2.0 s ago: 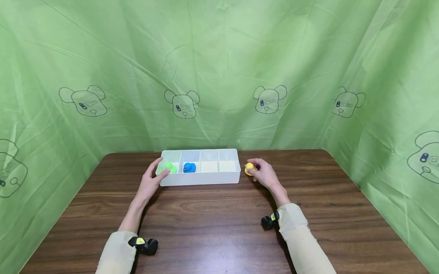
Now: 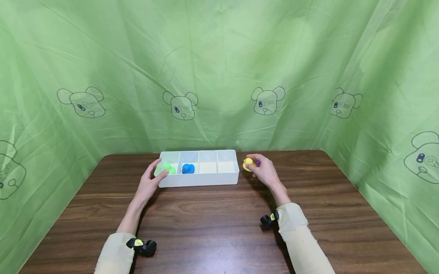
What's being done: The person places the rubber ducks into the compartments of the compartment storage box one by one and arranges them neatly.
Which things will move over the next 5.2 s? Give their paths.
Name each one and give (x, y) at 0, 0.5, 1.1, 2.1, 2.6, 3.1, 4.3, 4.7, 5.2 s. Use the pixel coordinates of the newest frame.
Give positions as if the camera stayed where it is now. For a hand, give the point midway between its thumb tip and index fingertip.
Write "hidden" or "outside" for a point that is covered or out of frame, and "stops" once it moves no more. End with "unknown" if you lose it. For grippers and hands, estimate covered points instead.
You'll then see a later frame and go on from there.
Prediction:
yellow rubber duck: (248, 164) (247, 161) (243, 160) (238, 161) (234, 162) (228, 162) (209, 157) (208, 160) (206, 165)
right hand: (246, 161) (245, 159) (241, 157) (235, 158) (230, 160) (223, 160) (204, 156) (203, 160) (202, 165)

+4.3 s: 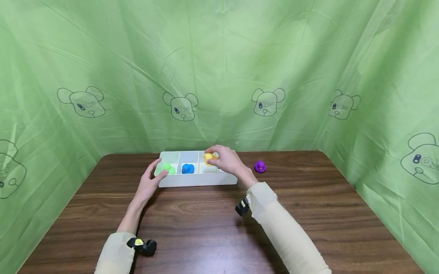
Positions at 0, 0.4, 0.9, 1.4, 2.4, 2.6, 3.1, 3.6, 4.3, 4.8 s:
yellow rubber duck: (210, 159) (209, 162) (206, 167) stops
right hand: (204, 157) (203, 162) (202, 167) (202, 168) (202, 163) (205, 161) (217, 156) (230, 157) (247, 161) (250, 161)

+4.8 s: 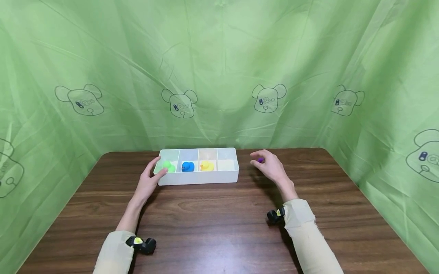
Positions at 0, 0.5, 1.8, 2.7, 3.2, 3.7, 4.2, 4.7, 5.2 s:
purple rubber duck: (261, 161) (261, 161) (261, 164) (261, 164) (261, 165) (262, 165) (261, 162) (259, 157) (254, 155)
right hand: (250, 159) (257, 159) (260, 164) (260, 163) (260, 163) (261, 163) (259, 158) (257, 154) (253, 151)

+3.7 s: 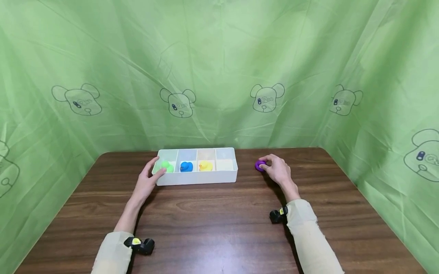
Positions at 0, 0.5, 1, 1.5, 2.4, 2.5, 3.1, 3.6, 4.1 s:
purple rubber duck: (261, 165) (259, 161) (257, 156) (252, 154) (233, 150) (231, 150) (226, 155) (224, 159) (223, 164)
right hand: (259, 163) (258, 158) (256, 153) (251, 151) (231, 149) (229, 149) (222, 154) (219, 161) (219, 164)

